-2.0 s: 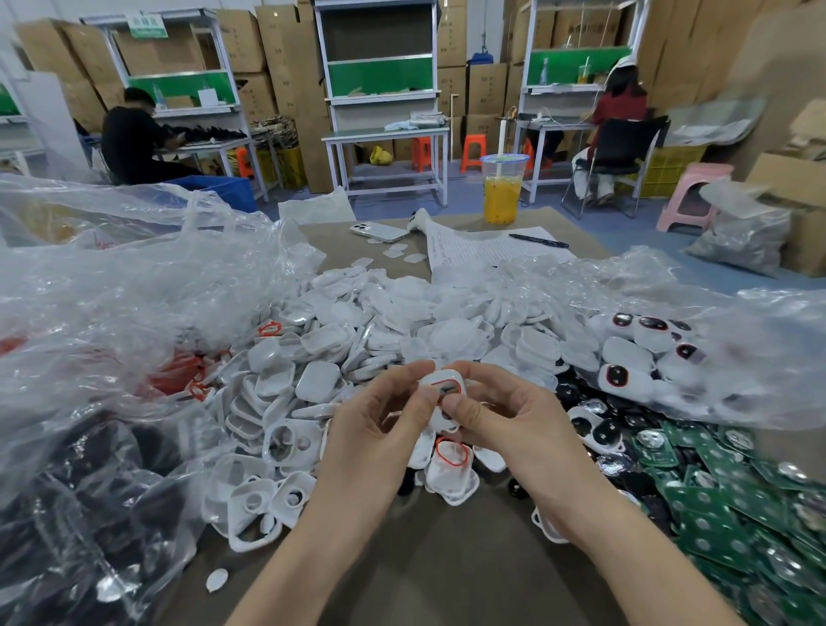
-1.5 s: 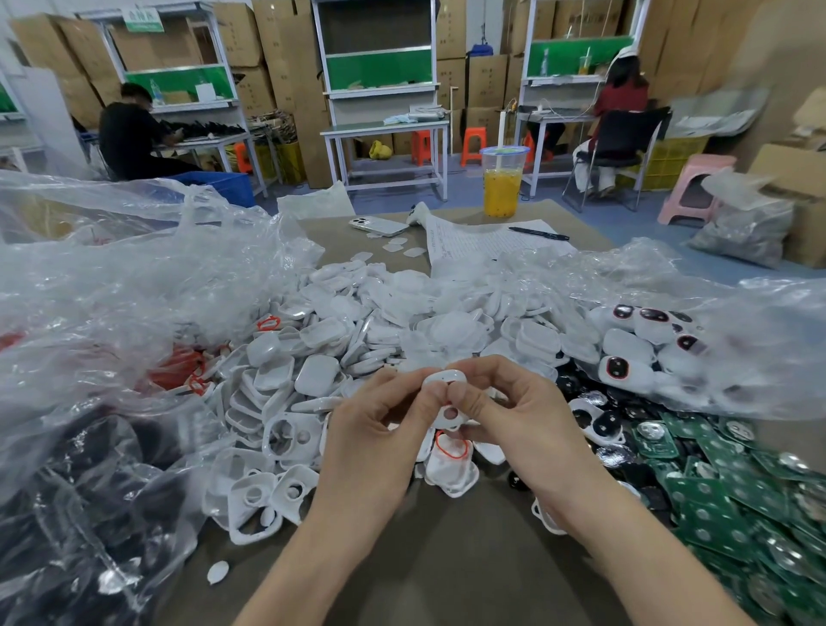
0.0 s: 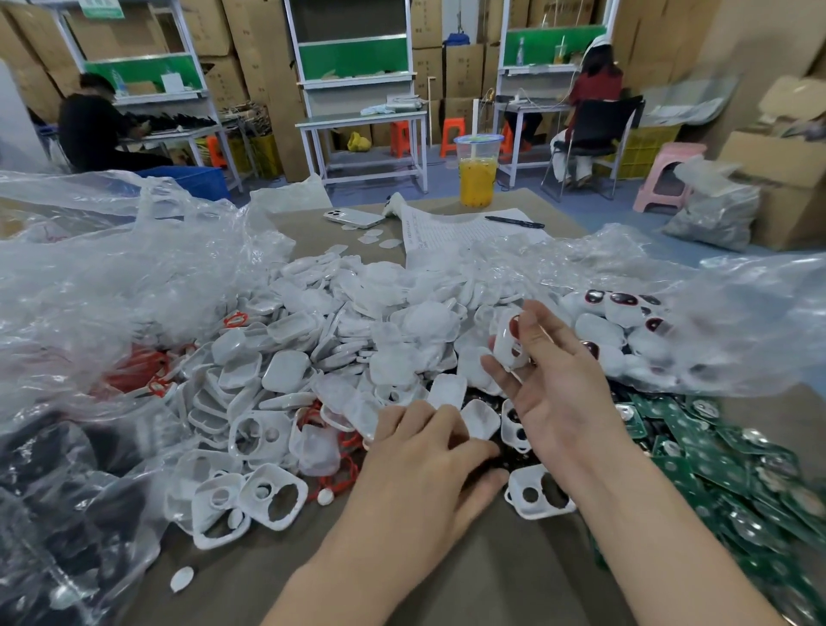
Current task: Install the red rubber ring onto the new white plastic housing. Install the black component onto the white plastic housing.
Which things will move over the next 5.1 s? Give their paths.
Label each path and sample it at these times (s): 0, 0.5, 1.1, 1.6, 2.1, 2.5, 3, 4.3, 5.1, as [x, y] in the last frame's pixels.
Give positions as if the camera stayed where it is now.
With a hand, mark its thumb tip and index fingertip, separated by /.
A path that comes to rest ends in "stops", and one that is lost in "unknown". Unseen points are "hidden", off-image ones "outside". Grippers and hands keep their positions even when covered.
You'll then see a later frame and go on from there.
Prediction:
white plastic housing: [510, 339] [496, 345] [493, 357] [502, 362] [454, 383] [418, 384] [415, 384] [441, 452] [447, 527]
red rubber ring: [515, 327] [505, 333] [501, 344] [498, 351] [456, 361] [418, 371] hidden hidden hidden
black oval component: hidden [426, 397] [417, 372] [438, 378] [434, 375] [415, 368] [417, 368] hidden [460, 524]
left hand: [506, 466]/[497, 454] [441, 397]/[438, 397] [423, 377]/[422, 359] [434, 394]/[435, 391] [420, 370]/[430, 362] [399, 361]/[400, 359] [407, 360]/[395, 350] [428, 440]/[456, 428] [390, 467]/[411, 450]
right hand: [517, 313]/[517, 303] [491, 330]/[492, 310] [487, 317]/[458, 321] [519, 320]/[468, 325] [448, 351]/[436, 339] [434, 358]/[407, 338] [431, 362]/[413, 339] [445, 447]/[461, 453] [541, 488]/[556, 445]

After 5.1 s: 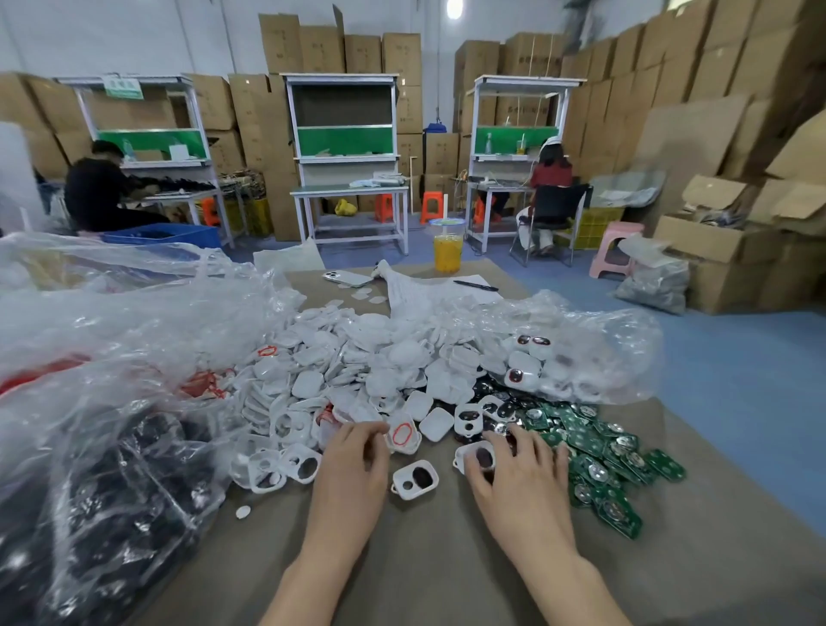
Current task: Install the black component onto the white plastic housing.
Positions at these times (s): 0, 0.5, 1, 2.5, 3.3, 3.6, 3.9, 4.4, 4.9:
white plastic housing: [416, 480] [416, 480] [416, 480] [416, 480] [414, 484] [424, 468] [436, 453] stops
black oval component: [422, 478] [422, 478] [422, 478] [422, 478] [423, 478] [435, 465] [445, 452] [442, 455] [441, 459]
small white round button: [243, 511] [243, 511] [243, 511] hidden hidden hidden [421, 449] [422, 456] hidden
left hand: [378, 437]/[391, 427] [353, 448]/[358, 424] [232, 382]/[231, 370] [252, 496]/[263, 489] [365, 430]/[374, 418] [401, 446]/[405, 439] [423, 446]/[426, 439] [425, 447]/[428, 428] [426, 448]/[432, 436]
right hand: [472, 449]/[485, 429] [491, 453]/[500, 427] [443, 442]/[423, 394] [447, 447]/[432, 409] [420, 463]/[420, 467] [433, 453]/[436, 458] [444, 442]/[448, 443] [441, 442]/[448, 446] [440, 446]/[449, 452]

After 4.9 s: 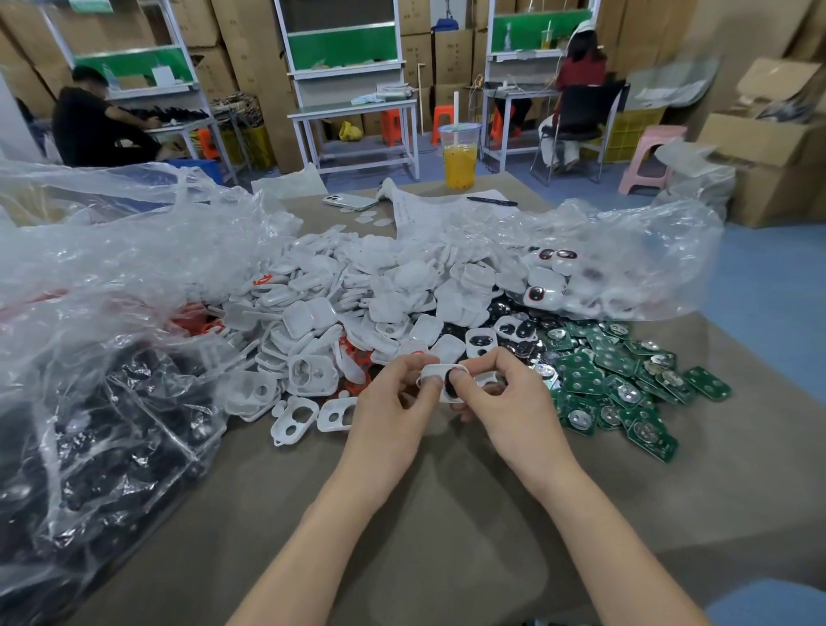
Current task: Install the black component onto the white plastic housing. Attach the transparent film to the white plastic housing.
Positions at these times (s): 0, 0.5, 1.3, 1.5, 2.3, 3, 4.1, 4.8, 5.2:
white plastic housing: [443, 382] [434, 398] stops
black oval component: [453, 383] [439, 397] stops
left hand: [437, 373]/[442, 360] [425, 388]/[439, 363] [411, 376]/[419, 359] [401, 375]/[417, 360] [391, 379]/[416, 366] [390, 356]/[402, 348] [370, 323]/[379, 311] stops
right hand: [452, 370]/[462, 376] [443, 384]/[443, 388] [481, 363]/[470, 354] [508, 374]/[512, 346] [531, 363]/[518, 338] [525, 315]/[525, 313] [469, 288]/[447, 283] [519, 297]/[510, 301] [499, 304]/[497, 305]

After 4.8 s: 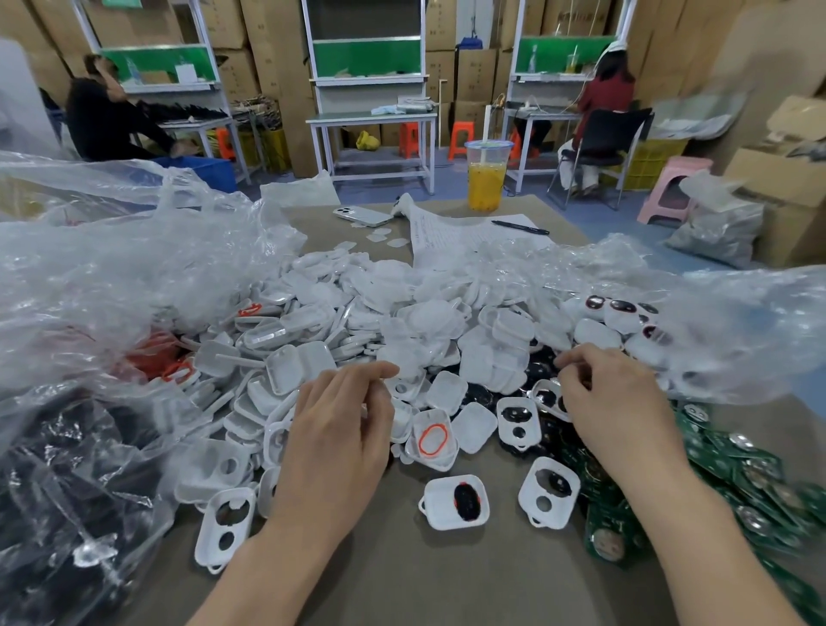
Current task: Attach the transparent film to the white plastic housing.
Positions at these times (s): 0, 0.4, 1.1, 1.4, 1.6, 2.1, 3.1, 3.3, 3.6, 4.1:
transparent film: hidden [512, 324] [498, 328] [434, 368] [425, 374] [423, 390] [427, 380] stops
left hand: [374, 384]/[393, 372] [375, 387]/[394, 373] [380, 387]/[399, 364] [415, 374]/[412, 360] [408, 378]/[414, 398] [411, 382]/[416, 367] [398, 381]/[404, 355] [390, 383]/[401, 355] [385, 373]/[400, 348] [396, 379]/[402, 354]
right hand: [570, 362]/[555, 363] [545, 368]/[538, 367] [505, 334]/[507, 342] [454, 369]/[453, 392] [457, 367]/[447, 390] [438, 380]/[432, 397] [450, 371]/[441, 398] [451, 370]/[440, 396] [453, 364]/[445, 395] [470, 344]/[438, 384]

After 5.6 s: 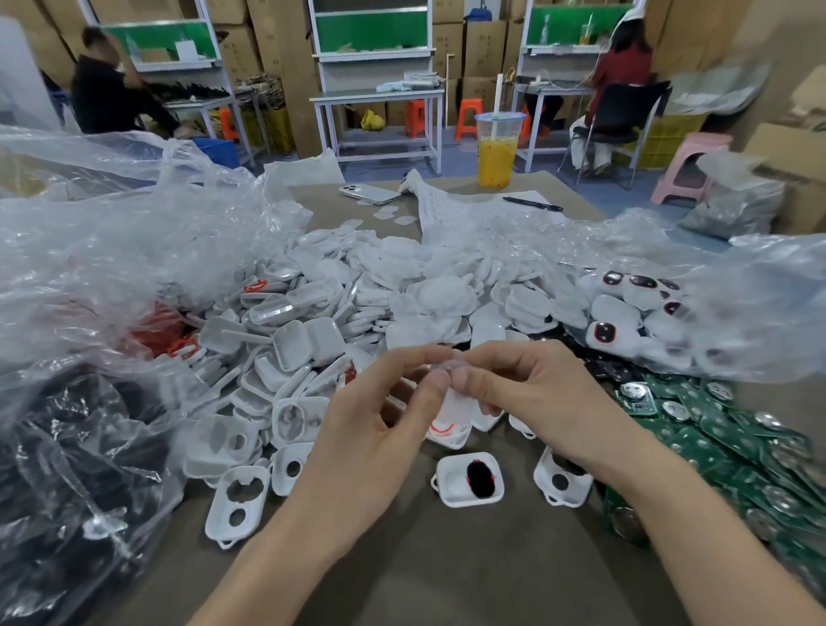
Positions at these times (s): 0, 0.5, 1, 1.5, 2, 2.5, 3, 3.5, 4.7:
transparent film: [449, 392] [461, 381] [437, 360] [450, 391] [473, 463] [475, 474] [477, 473] [480, 475] [468, 473]
left hand: [442, 372]/[456, 351] [451, 391]/[453, 352] [427, 369]/[429, 353] [435, 385]/[446, 370] [464, 445]/[470, 443] [469, 458]/[477, 455] [474, 464]/[478, 460] [484, 468]/[485, 462] [426, 446]/[453, 465]
right hand: [454, 375]/[438, 368] [469, 353]/[450, 319] [457, 369]/[441, 336] [466, 360]/[443, 361] [500, 486]/[478, 426] [501, 505]/[467, 436] [497, 499]/[471, 439] [496, 502]/[483, 482] [494, 498]/[484, 482]

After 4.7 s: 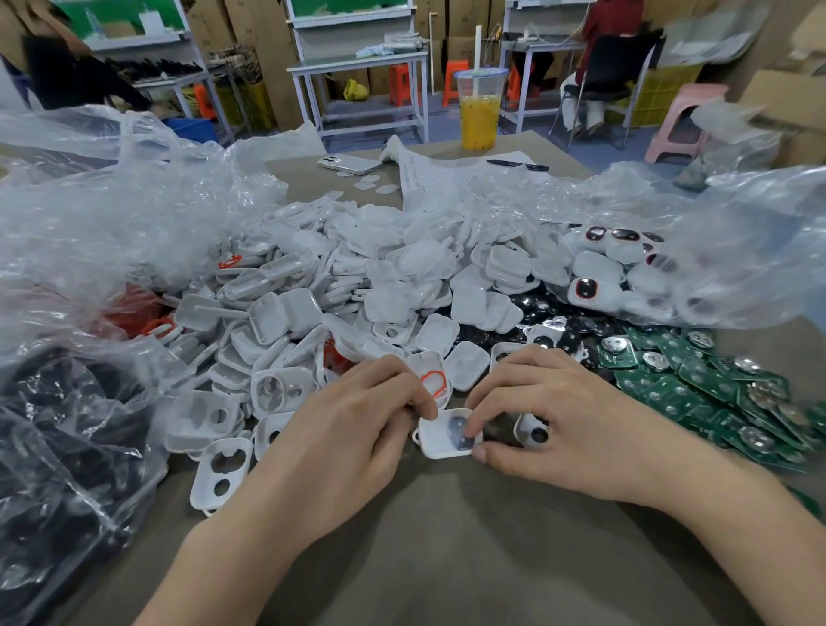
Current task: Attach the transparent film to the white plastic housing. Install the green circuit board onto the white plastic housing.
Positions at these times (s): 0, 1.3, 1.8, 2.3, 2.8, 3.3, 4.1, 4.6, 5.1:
left hand: [401, 407]/[431, 424] [375, 379]/[400, 368] [377, 376]/[402, 364] [376, 377]/[401, 365] [420, 373]/[416, 372] [416, 381]/[416, 374] [389, 364]/[406, 341] [351, 356]/[368, 340] [345, 346]/[367, 344]
right hand: [473, 454]/[464, 439] [560, 317]/[542, 309] [521, 307]/[526, 295] [538, 305]/[538, 290] [530, 308]/[527, 293] [534, 316]/[521, 305] [569, 311]/[569, 287] [598, 334]/[600, 327] [634, 327]/[634, 324]

